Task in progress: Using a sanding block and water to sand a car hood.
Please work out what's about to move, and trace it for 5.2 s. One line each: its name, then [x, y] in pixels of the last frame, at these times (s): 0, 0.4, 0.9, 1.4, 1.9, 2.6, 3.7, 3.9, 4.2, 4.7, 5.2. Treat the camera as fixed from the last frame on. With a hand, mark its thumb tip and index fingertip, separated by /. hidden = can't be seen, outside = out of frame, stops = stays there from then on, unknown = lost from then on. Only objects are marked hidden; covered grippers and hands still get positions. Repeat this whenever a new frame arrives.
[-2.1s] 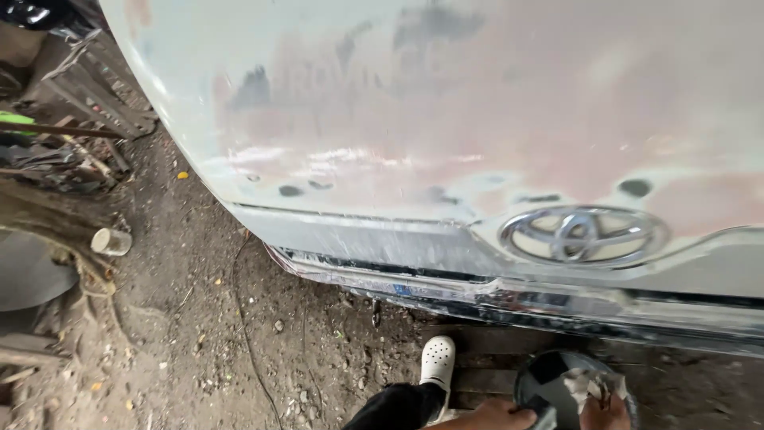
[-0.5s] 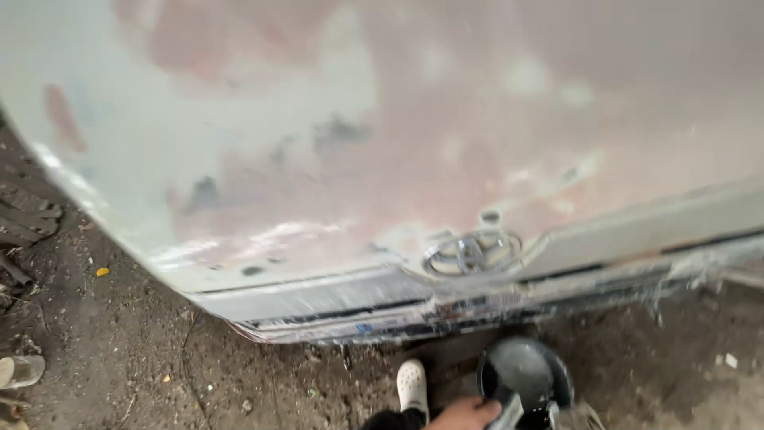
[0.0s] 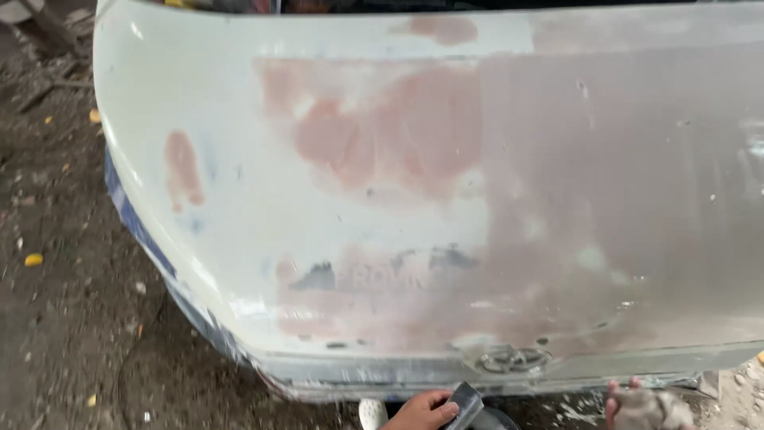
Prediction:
brown sanding block with sandpaper: [463, 406] [418, 367] [370, 370] [392, 115] [388, 82] [411, 69] [408, 68] [408, 68] [408, 68] [488, 50] [465, 62]
crumpled grey wet rag: [570, 317] [612, 141] [476, 66] [373, 69] [520, 75] [516, 79] [415, 104] [353, 95] [343, 116] stops
left hand: [455, 410]/[458, 407] [409, 364]/[410, 351] [365, 374]/[360, 365] [418, 117]/[407, 105] [409, 96]/[416, 76] [440, 86]/[440, 60] [351, 128]/[319, 110] [351, 131]/[319, 108] [357, 133]/[327, 106] [364, 134]/[331, 109] [363, 135]/[330, 112]

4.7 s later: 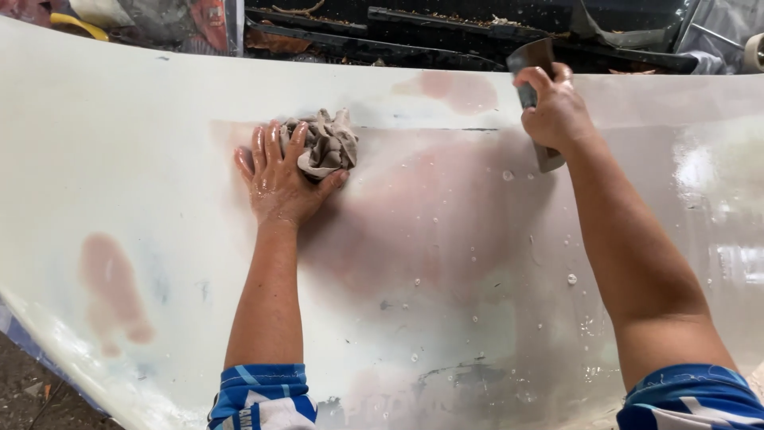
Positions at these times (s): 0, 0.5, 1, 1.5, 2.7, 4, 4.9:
brown sanding block with sandpaper: [541, 104] [511, 117] [520, 114] [513, 76] [505, 87] [500, 96] [487, 84]
right hand: [525, 114]/[525, 78] [480, 131]/[478, 92] [481, 130]/[474, 91] [479, 102]/[476, 60] [470, 102]/[472, 65] [463, 111]/[465, 69] [451, 104]/[460, 67]

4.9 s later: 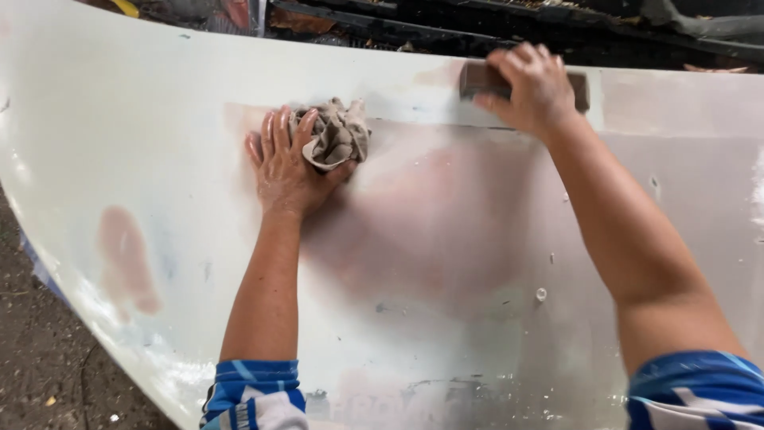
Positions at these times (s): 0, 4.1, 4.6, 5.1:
left hand: [354, 170]/[311, 112] [365, 291]/[322, 260] unknown

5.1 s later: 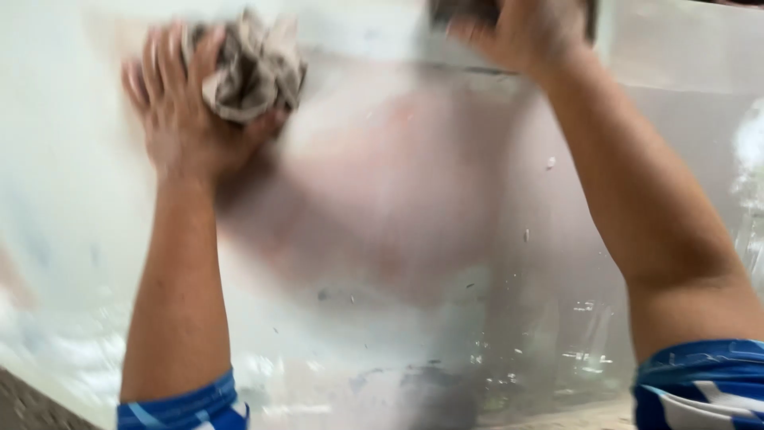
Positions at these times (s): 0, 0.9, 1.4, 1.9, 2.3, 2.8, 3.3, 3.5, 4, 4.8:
brown sanding block with sandpaper: [511, 17] [554, 36] [586, 61] [557, 71] [526, 75] [515, 71] [481, 29] [459, 37] [450, 64] [431, 54]
left hand: [284, 116]/[213, 26] [291, 112]/[231, 22] [291, 114]/[231, 26] stops
right hand: [461, 58]/outside [499, 54]/[528, 0] [526, 81]/[549, 28] [498, 93]/[520, 41] [463, 100]/[488, 46] [454, 81]/[485, 35] [414, 49]/[451, 1] [399, 50]/outside [386, 72]/[421, 23] [371, 59]/[407, 12]

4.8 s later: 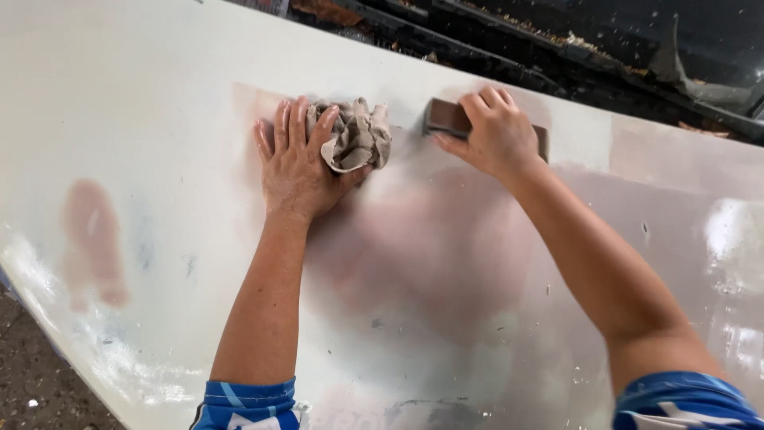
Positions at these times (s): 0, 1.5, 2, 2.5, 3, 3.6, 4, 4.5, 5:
brown sanding block with sandpaper: [486, 131] [483, 91] [480, 82] [478, 118] [510, 146] [536, 128] [561, 145] [560, 136] [543, 129]
right hand: [435, 133]/[467, 100] [434, 104]/[469, 77] [429, 98]/[466, 66] [429, 132]/[464, 97] [460, 149]/[490, 114] [478, 132]/[514, 104] [501, 154]/[531, 124] [501, 147]/[530, 114] [491, 137]/[526, 119]

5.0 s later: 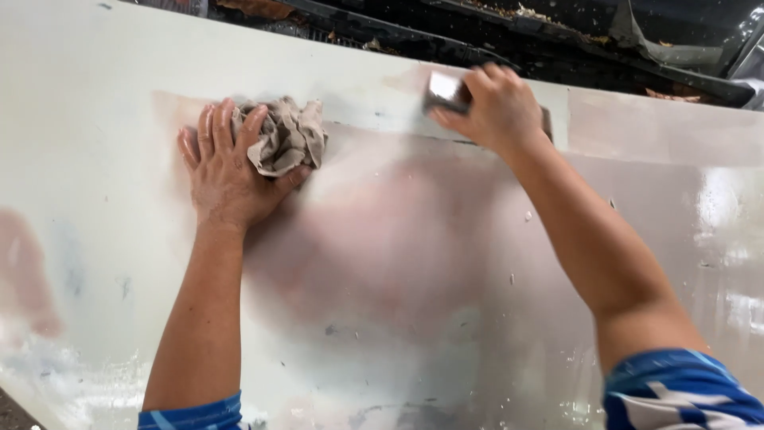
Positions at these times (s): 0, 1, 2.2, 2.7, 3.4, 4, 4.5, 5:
brown sanding block with sandpaper: [487, 109] [497, 92] [599, 176] [599, 176] [599, 176] [568, 142] [538, 104] [535, 116]
right hand: [440, 122]/[475, 100] [455, 114]/[486, 79] [527, 145]/[512, 109] [514, 157]/[483, 124] [523, 159]/[488, 126] [545, 149]/[541, 114] [510, 116]/[505, 97] [516, 132]/[514, 94]

